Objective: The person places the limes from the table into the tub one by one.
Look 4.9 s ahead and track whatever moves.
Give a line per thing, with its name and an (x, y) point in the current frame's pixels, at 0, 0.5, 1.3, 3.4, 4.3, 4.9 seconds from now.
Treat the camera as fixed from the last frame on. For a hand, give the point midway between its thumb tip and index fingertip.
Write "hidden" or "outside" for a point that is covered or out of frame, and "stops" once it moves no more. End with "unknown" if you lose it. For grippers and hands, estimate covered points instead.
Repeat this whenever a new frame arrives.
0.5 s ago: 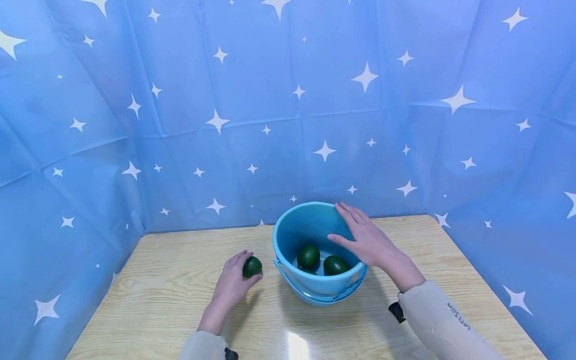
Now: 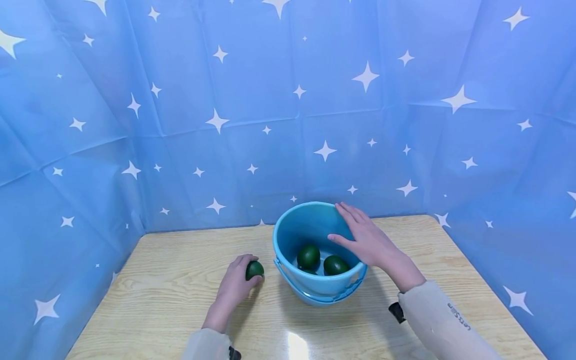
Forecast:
green lime: (255, 271) (254, 272) (253, 273) (249, 266) (250, 258) (251, 254)
left hand: (266, 268) (266, 270) (266, 271) (261, 263) (262, 255) (262, 251)

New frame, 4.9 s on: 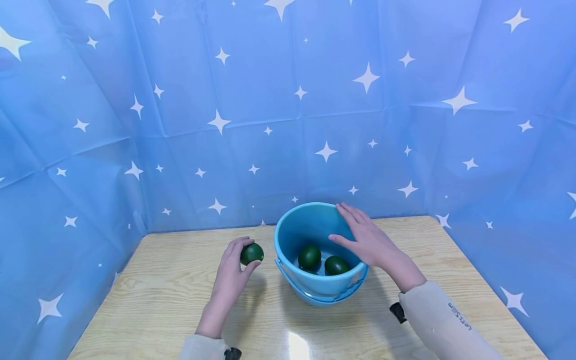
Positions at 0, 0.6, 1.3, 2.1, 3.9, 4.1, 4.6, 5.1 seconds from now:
green lime: (252, 254) (251, 250) (252, 241) (262, 238) (284, 242) (302, 254) stops
left hand: (263, 252) (263, 248) (264, 240) (275, 237) (296, 241) (294, 239) (282, 237) unknown

